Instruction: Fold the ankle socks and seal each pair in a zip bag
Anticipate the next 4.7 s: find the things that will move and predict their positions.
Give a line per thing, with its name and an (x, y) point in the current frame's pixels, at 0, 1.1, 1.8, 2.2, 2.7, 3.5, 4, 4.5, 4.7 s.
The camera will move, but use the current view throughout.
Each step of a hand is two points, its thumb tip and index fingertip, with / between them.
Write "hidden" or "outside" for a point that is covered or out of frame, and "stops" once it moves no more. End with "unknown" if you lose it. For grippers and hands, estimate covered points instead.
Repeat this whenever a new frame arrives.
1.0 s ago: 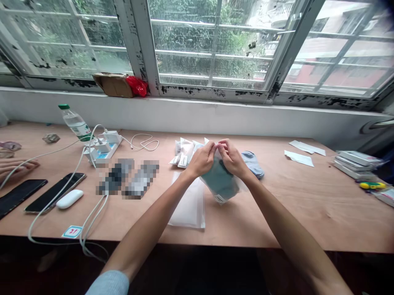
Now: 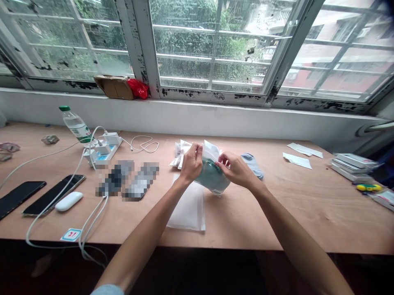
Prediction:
green socks with yellow trim: (214, 175) (233, 140) (231, 162) stops
blue striped ankle socks: hidden hidden (211, 157) (211, 157) (214, 158) (200, 172) (212, 169) (217, 176) (205, 168)
frosted zip bag: (213, 173) (199, 169) (190, 199) (189, 198) (185, 205) stops
frosted zip bag: (211, 150) (211, 150) (211, 150) (211, 150) (214, 157) (198, 171) (209, 166) (214, 173) (203, 166)
left hand: (202, 146)/(203, 153) (190, 145)/(189, 152) (204, 171)/(200, 171) (206, 174)/(202, 173) (204, 157)/(203, 149) (185, 170)/(186, 166) (192, 159)/(189, 154) (209, 147)/(205, 157) (190, 141)/(188, 152)
right hand: (217, 162)/(220, 165) (252, 138)/(248, 140) (235, 178)/(230, 168) (234, 171)/(229, 168) (226, 171)/(227, 166) (211, 162)/(209, 163) (216, 149)/(214, 152) (212, 147)/(211, 153) (220, 157)/(219, 162)

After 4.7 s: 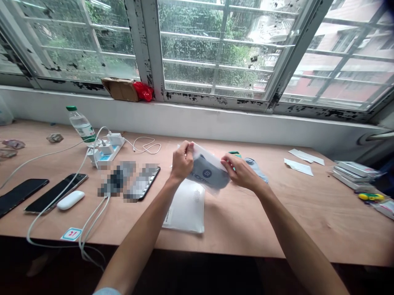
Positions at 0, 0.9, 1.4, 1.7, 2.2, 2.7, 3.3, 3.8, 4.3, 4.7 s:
blue striped ankle socks: (208, 172) (215, 173) (215, 175) (218, 179) (247, 137) (218, 166) (227, 164) stops
navy ankle socks: hidden hidden hidden hidden hidden (205, 163) (205, 163) (205, 163) (217, 171) (219, 174)
frosted zip bag: (207, 170) (214, 174) (215, 175) (217, 178) (195, 166) (191, 201) (184, 202) (188, 207) stops
frosted zip bag: (201, 158) (201, 158) (201, 158) (201, 158) (201, 158) (201, 158) (201, 158) (207, 162) (216, 169) (219, 173)
left hand: (194, 144)/(192, 155) (208, 152)/(208, 161) (204, 151)/(204, 159) (206, 152)/(206, 160) (191, 177)/(193, 179) (219, 221)/(213, 194) (203, 199)/(191, 185) (205, 164)/(200, 151) (207, 150)/(200, 145) (210, 152)/(210, 158)
right hand: (223, 162)/(222, 167) (216, 172)/(214, 171) (216, 168)/(220, 167) (216, 172)/(217, 171) (246, 141)/(252, 140) (222, 178)/(217, 166) (225, 178)/(223, 164) (217, 175)/(219, 169) (223, 159)/(222, 165) (217, 156)/(213, 155)

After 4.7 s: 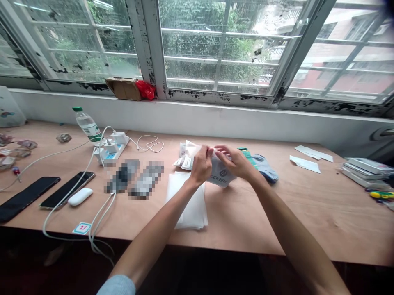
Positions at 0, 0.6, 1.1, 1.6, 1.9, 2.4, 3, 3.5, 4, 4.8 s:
navy ankle socks: (220, 171) (211, 167) (218, 174) (238, 151) (249, 140) (212, 162) (211, 161) (213, 154) stops
mustard yellow socks with green trim: hidden hidden hidden hidden hidden (193, 156) (195, 155) (204, 143) (212, 173) (222, 183)
frosted zip bag: (220, 170) (211, 165) (218, 172) (213, 173) (187, 162) (183, 199) (179, 200) stops
frosted zip bag: (191, 152) (191, 152) (191, 152) (191, 152) (191, 152) (191, 152) (192, 155) (198, 141) (205, 170) (220, 181)
left hand: (211, 149)/(211, 155) (190, 145)/(194, 153) (208, 155)/(211, 159) (192, 147)/(196, 151) (168, 151)/(172, 153) (207, 196)/(202, 181) (195, 158)/(186, 151) (196, 153)/(195, 152) (200, 150)/(200, 159) (213, 157)/(214, 166)
right hand: (218, 153)/(215, 152) (238, 160)/(237, 165) (221, 167)/(217, 169) unknown

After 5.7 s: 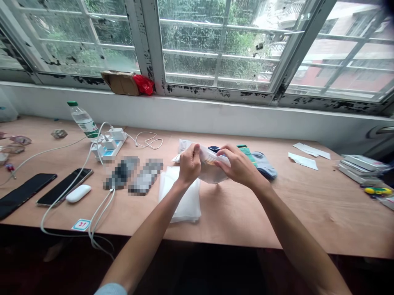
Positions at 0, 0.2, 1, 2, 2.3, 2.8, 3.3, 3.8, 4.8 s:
mustard yellow socks with green trim: (212, 170) (211, 171) (219, 178) (213, 145) (200, 151) (205, 156) (205, 156) (204, 154) (203, 148)
red socks with green trim: (186, 152) (186, 152) (186, 152) (186, 152) (186, 152) (186, 152) (187, 151) (218, 162) (199, 162)
frosted zip bag: (212, 166) (211, 167) (218, 177) (177, 192) (177, 194) (174, 197) stops
frosted zip bag: (183, 149) (183, 149) (183, 149) (183, 149) (183, 149) (183, 149) (186, 150) (217, 160) (198, 160)
left hand: (198, 145)/(198, 157) (198, 146)/(199, 158) (208, 155)/(207, 165) (202, 190)/(194, 177) (202, 192)/(195, 178) (202, 169)/(197, 163) (185, 152)/(182, 149) (208, 158)/(202, 154) (182, 139)/(184, 148)
right hand: (217, 162)/(216, 157) (220, 161)/(219, 165) (222, 176)/(227, 179) (214, 148)/(219, 139) (202, 154)/(203, 147) (208, 162)/(205, 161) (205, 169)/(205, 167) (217, 140)/(220, 149) (217, 158)/(214, 154)

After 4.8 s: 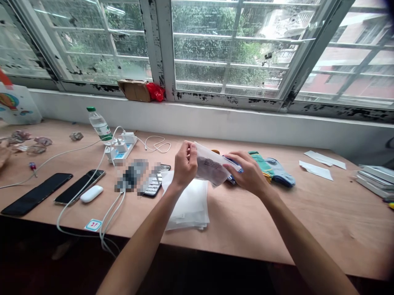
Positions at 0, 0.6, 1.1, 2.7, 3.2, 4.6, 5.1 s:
red socks with green trim: (211, 167) (215, 173) (218, 178) (198, 151) (196, 161) stops
frosted zip bag: (211, 166) (214, 171) (216, 176) (185, 196) (183, 199) (187, 204) (179, 203)
left hand: (195, 145)/(196, 153) (204, 151)/(205, 157) (207, 153)/(209, 160) (183, 225)/(189, 216) (197, 197)/(189, 182) (186, 188)/(180, 173) (200, 188)/(195, 176)
right hand: (228, 164)/(225, 159) (220, 169)/(218, 170) (217, 174)/(216, 177) (206, 159)/(204, 156) (204, 171)/(199, 167) (203, 225)/(207, 190) (204, 208)/(199, 194)

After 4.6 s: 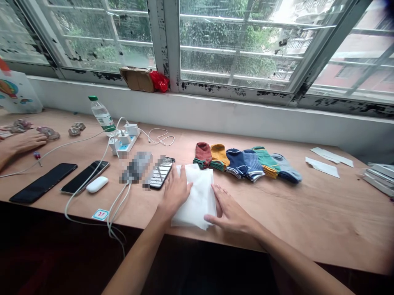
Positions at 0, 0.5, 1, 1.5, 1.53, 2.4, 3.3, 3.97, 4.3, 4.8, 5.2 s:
red socks with green trim: (203, 155) (203, 155) (203, 152) (208, 140) (210, 142) (228, 194) (229, 198) (225, 196) stops
frosted zip bag: (193, 197) (184, 196) (187, 194) stops
left hand: (191, 181)/(184, 166) (204, 181)/(198, 169) (207, 167)/(205, 158) (210, 133)/(207, 124) (212, 133)/(210, 126) (218, 174)/(217, 176) (228, 183)/(222, 175) (216, 174)/(211, 174) (215, 176)/(210, 173) (213, 175)/(212, 175) (223, 175)/(222, 176)
right hand: (208, 217)/(211, 183) (209, 202)/(204, 188) (216, 190)/(211, 191) (227, 178)/(224, 173) (230, 176)/(228, 171) (224, 184)/(231, 186) (227, 184)/(221, 178) (226, 187)/(227, 193) (227, 187)/(227, 193) (230, 187)/(227, 192) (229, 182)/(225, 185)

